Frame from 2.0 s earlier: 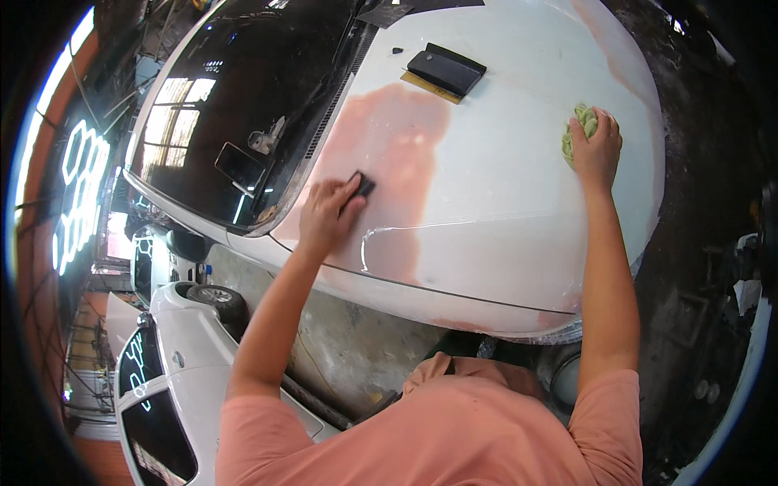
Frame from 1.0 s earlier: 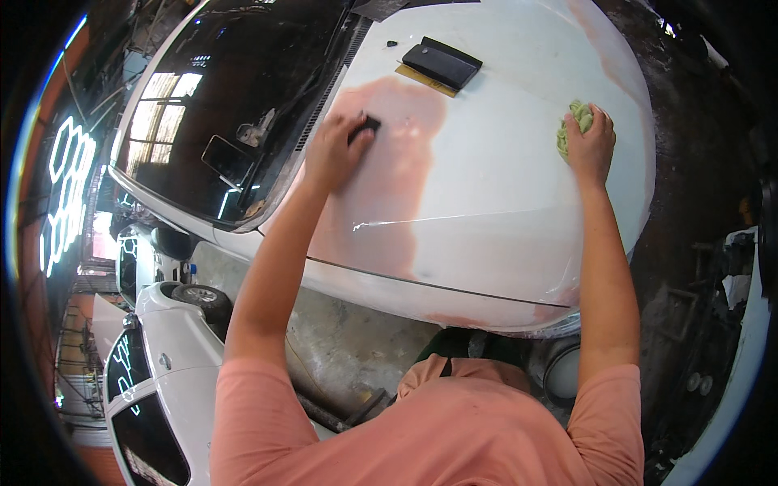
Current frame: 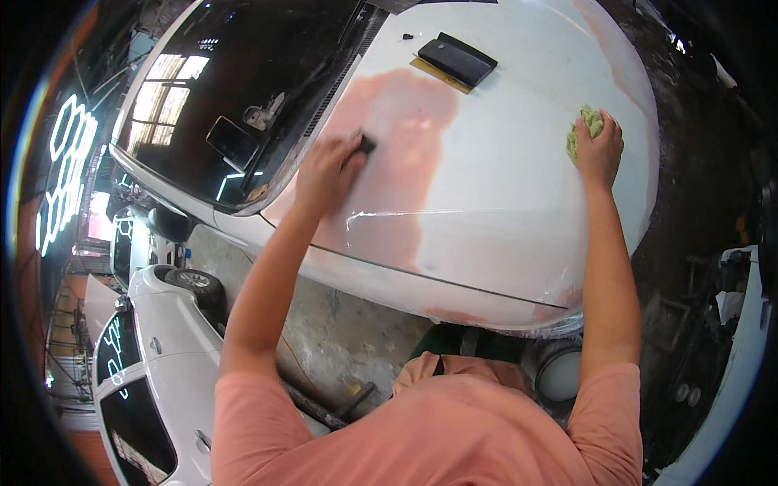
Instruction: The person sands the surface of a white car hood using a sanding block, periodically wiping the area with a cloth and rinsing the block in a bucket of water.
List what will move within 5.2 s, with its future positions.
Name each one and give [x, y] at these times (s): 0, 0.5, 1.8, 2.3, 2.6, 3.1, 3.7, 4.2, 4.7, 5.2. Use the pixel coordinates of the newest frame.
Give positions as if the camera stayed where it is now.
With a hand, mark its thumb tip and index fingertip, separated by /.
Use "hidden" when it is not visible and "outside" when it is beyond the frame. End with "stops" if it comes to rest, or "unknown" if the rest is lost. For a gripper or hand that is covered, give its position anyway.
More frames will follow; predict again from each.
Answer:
black sanding block: [361, 148] [340, 176] [372, 155] [367, 154] [379, 115] [362, 150] [349, 184] [364, 142] [372, 120] [368, 128]
green cloth: [583, 131] [585, 131] [586, 133] [584, 130] [581, 131] [585, 132] [432, 110] [524, 121] [546, 142] [549, 144]
left hand: [355, 164]/[352, 143] [344, 181]/[340, 160] [379, 155]/[370, 138] [375, 156]/[368, 136] [379, 128]/[371, 109] [358, 165]/[356, 142] [347, 192]/[349, 172] [360, 152]/[363, 130] [368, 136]/[370, 113] [364, 144]/[365, 122]
right hand: [579, 119]/[601, 111] [581, 120]/[604, 113] [580, 120]/[605, 112] [578, 120]/[604, 112] [577, 120]/[601, 110] [576, 122]/[600, 108] [420, 110]/[433, 92] [508, 111]/[531, 104] [541, 139]/[568, 126] [542, 140]/[571, 127]

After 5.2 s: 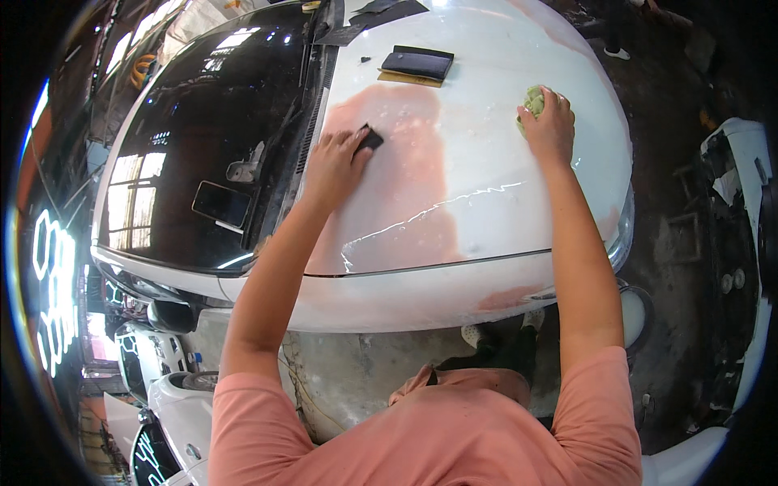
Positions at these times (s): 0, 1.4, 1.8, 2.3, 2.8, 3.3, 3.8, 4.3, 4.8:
black sanding block: [367, 141] [384, 158] [383, 165] [375, 124] [381, 172] [384, 139] [380, 119] [368, 168] [371, 161]
green cloth: [531, 107] [542, 108] [544, 107] [529, 105] [549, 113] stops
left hand: [368, 158]/[363, 137] [379, 167]/[376, 147] [374, 180]/[372, 159] [382, 133]/[375, 114] [380, 137]/[357, 131] [283, 181]/[286, 161] [310, 260]/[310, 235] [295, 268]/[296, 248] [292, 280]/[292, 258]
right hand: [524, 107]/[543, 86] [531, 109]/[550, 89] [529, 109]/[549, 89] [520, 108]/[549, 85] [374, 152]/[381, 140] [383, 159]/[397, 142] [379, 140]/[393, 123] [365, 173]/[379, 153] [371, 166]/[384, 150]

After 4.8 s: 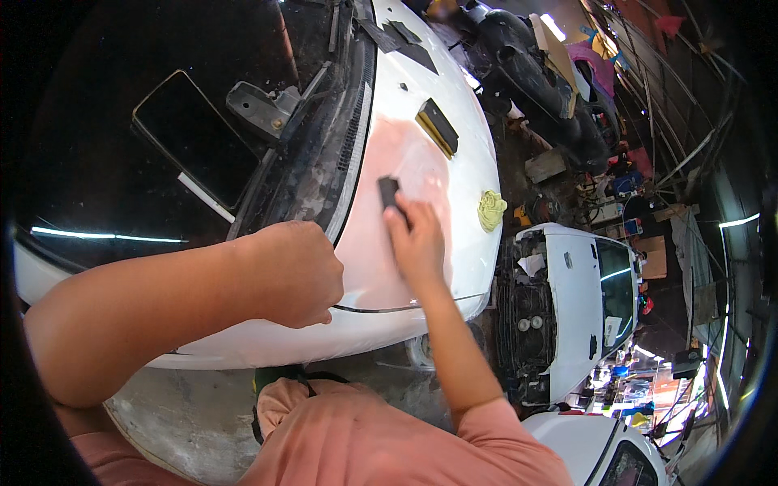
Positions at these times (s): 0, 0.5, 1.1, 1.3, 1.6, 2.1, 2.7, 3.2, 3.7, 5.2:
black sanding block: [391, 197] [422, 161] [381, 185] [409, 160] [380, 211] [406, 167] [371, 204] [400, 171] [373, 243] [396, 196]
left hand: [323, 324]/[304, 290] [330, 305]/[313, 275] [324, 304]/[315, 273] [329, 307]/[324, 274] [325, 306]/[317, 272] [328, 298]/[325, 262] [329, 303]/[327, 267] [327, 302]/[327, 266] [361, 242]/[366, 227] [393, 208]/[395, 191]
right hand: [398, 205]/[407, 193] [415, 172]/[425, 162] [384, 201]/[391, 188] [409, 179]/[416, 171] [384, 219]/[391, 204] [398, 192]/[409, 175] [383, 220]/[392, 200] [404, 194]/[412, 178] [373, 240]/[380, 232] [479, 222]/[487, 220]

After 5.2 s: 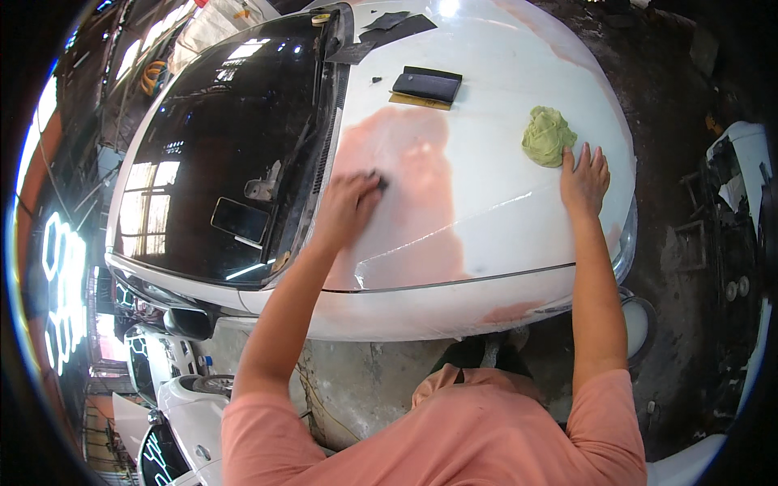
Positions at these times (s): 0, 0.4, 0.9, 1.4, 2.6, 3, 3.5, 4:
black sanding block: [378, 183] [378, 189] [381, 166] [387, 186] [384, 149] [383, 148] [387, 151] [383, 176]
left hand: [377, 196]/[376, 180] [377, 200]/[376, 182] [379, 189]/[380, 169] [380, 210]/[381, 191] [385, 167]/[381, 153] [385, 165]/[382, 151] [388, 167]/[385, 155] [380, 191]/[376, 175]

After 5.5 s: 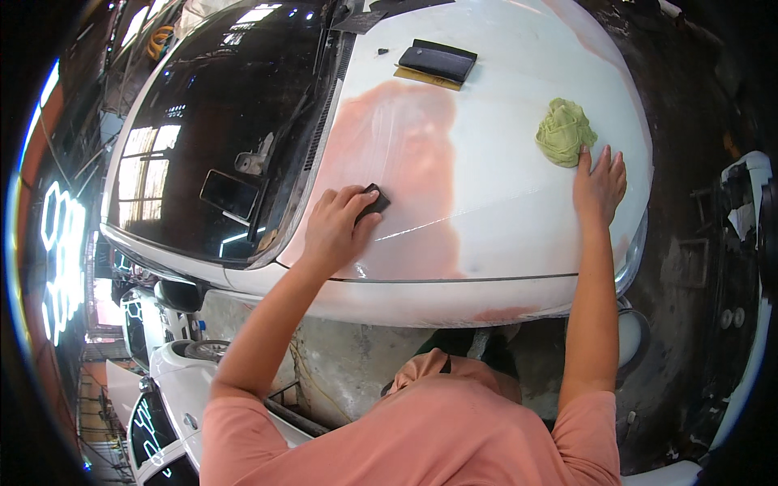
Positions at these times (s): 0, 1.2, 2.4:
black sanding block: [371, 203] [297, 144] [278, 163]
left hand: [377, 209]/[373, 187] [301, 158]/[293, 132] [263, 142]/[267, 115]
right hand: [583, 149]/[611, 147] [372, 138]/[396, 105] [335, 272]/[351, 232]

